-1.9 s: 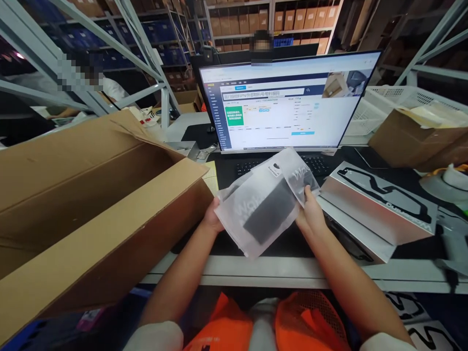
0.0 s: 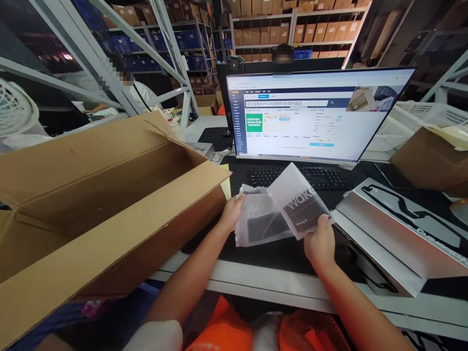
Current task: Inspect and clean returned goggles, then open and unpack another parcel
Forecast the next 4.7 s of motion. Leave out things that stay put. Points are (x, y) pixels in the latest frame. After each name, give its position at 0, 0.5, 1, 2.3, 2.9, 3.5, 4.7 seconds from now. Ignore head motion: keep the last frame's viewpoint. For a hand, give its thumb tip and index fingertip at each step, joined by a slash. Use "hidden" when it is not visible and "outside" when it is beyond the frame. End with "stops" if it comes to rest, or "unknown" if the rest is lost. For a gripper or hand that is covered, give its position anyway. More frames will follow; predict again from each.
frosted bag with small curved black pieces: hidden hidden hidden (285, 212) (278, 218) (275, 210) (277, 229)
frosted Wakening bag with black strap: (300, 200) (310, 198) (312, 196) (335, 203) (319, 215) (310, 217) (310, 229)
left hand: (248, 194)/(249, 199) (245, 194)/(242, 198) (254, 200)/(254, 195) (281, 179)/(279, 167) (276, 172)/(272, 175) (262, 166)/(262, 161) (272, 183)/(270, 182)
right hand: (322, 212)/(311, 213) (340, 211)/(323, 203) (336, 214)/(324, 196) (322, 190)/(319, 185) (325, 196)/(310, 193) (318, 200)/(310, 192) (319, 212)/(313, 203)

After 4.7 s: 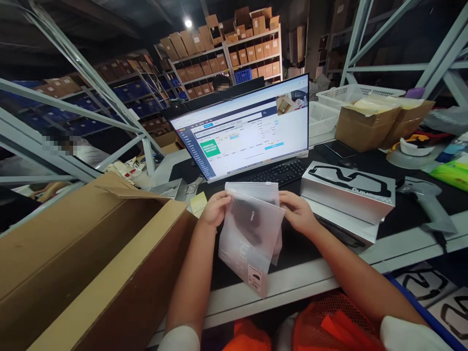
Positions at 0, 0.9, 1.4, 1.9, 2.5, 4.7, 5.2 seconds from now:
frosted bag with small curved black pieces: (249, 237) (257, 245) (245, 234) (246, 225) (255, 224) (241, 242) (241, 242)
frosted Wakening bag with black strap: hidden hidden (273, 246) (274, 236) hidden (257, 212) (230, 218)
frosted Wakening bag with black strap: (275, 224) (284, 234) (283, 218) (283, 217) (281, 208) (304, 183) (282, 197)
left hand: (233, 198)/(234, 196) (249, 194)/(250, 191) (225, 192)/(225, 194) (218, 186)/(218, 187) (228, 185)/(230, 184) (246, 195)/(253, 196) (224, 190)/(224, 209)
right hand: (277, 207)/(270, 201) (279, 206)/(273, 203) (285, 189)/(280, 195) (278, 198)/(276, 200) (283, 197)/(274, 193) (320, 166)/(307, 166) (299, 179)/(291, 181)

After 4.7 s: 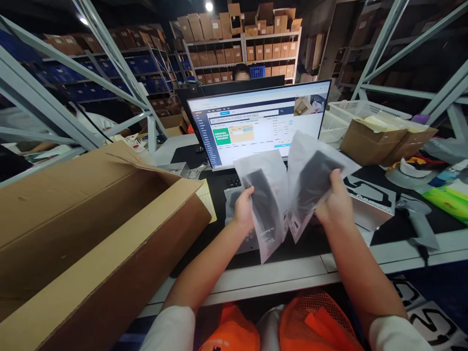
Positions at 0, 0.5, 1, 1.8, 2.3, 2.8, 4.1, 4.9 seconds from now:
frosted Wakening bag with black strap: (264, 203) (239, 204) (254, 199) (226, 219) (237, 220) (276, 211) (270, 213) (270, 206)
frosted Wakening bag with black strap: (314, 182) (291, 193) (293, 196) (285, 200) (287, 199) hidden hidden (308, 190)
left hand: (256, 185)/(262, 188) (237, 177)/(234, 195) (239, 179)/(234, 181) (233, 182)/(239, 189) (230, 179)/(240, 188) (260, 181)/(254, 178) (285, 200)/(281, 190) (257, 186)/(273, 186)
right hand: (334, 168)/(320, 167) (311, 177)/(301, 179) (310, 181)/(301, 182) (300, 186)/(291, 192) (299, 191)/(293, 200) unknown

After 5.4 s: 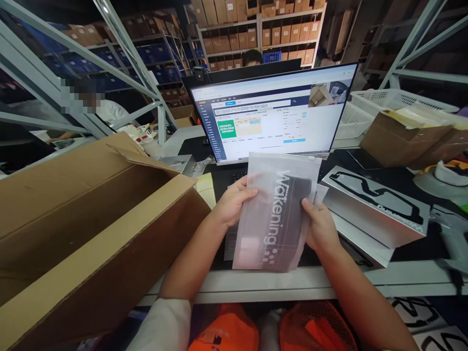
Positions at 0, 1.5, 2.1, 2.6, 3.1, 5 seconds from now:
frosted Wakening bag with black strap: (276, 213) (274, 218) (276, 213) (246, 181) (240, 175) (259, 201)
frosted Wakening bag with black strap: (320, 195) (313, 195) (316, 196) (304, 203) (318, 196) (288, 206)
left hand: (260, 190)/(261, 174) (262, 186)/(261, 182) (269, 200)/(272, 195) (224, 162)/(238, 159) (217, 162)/(231, 154) (236, 171)/(246, 170)
right hand: (302, 198)/(298, 193) (297, 202)/(290, 198) (301, 198)/(294, 196) (338, 183)/(314, 180) (354, 182)/(339, 180) (291, 141)/(266, 153)

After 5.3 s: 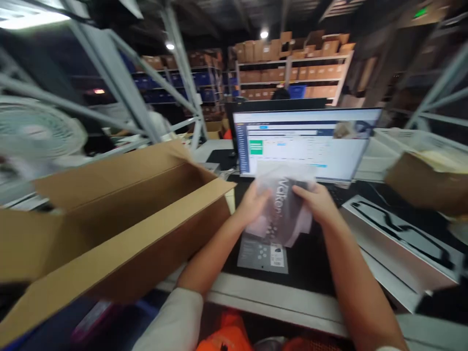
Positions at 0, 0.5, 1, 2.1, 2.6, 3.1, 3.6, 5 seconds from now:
frosted Wakening bag with black strap: (278, 205) (297, 190) (310, 192) (299, 200) (278, 233) (267, 235) (243, 213) (279, 243)
frosted Wakening bag with black strap: (302, 216) (321, 221) (345, 230) (339, 232) (303, 225) (296, 218) (300, 229) hidden
long open cardboard box: (124, 224) (150, 227) (110, 239) (80, 246) (116, 226) stops
left hand: (270, 188)/(267, 177) (143, 258)/(136, 215) (137, 276)/(92, 283) (236, 217)/(223, 195) (274, 221)/(273, 218) (260, 215)/(255, 220) (255, 199)/(255, 202) (279, 227)/(282, 225)
right hand: (292, 188)/(291, 185) (307, 181)/(308, 176) (317, 178)/(314, 173) (306, 184)/(302, 179) (291, 194)/(290, 187) (298, 186)/(298, 187) (288, 191)/(285, 189) unknown

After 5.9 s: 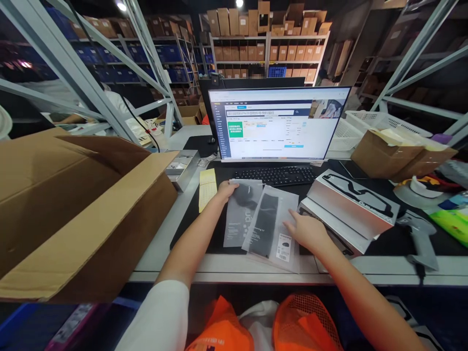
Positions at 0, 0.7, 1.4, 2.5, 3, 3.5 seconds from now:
frosted bag with small curved black pieces: (242, 212) (261, 172) (263, 169) (262, 184) (281, 183) (279, 181)
frosted Wakening bag with black strap: (274, 227) (277, 236) stops
left hand: (243, 183)/(238, 183) (261, 131)/(254, 147) (257, 127)/(257, 139) (270, 146)/(270, 152) (245, 197)/(245, 195) (251, 152)/(245, 165)
right hand: (286, 221)/(290, 211) (261, 130)/(258, 134) (292, 144)/(286, 135) (283, 159)/(284, 163) (315, 154)/(297, 154) (312, 209)/(296, 196)

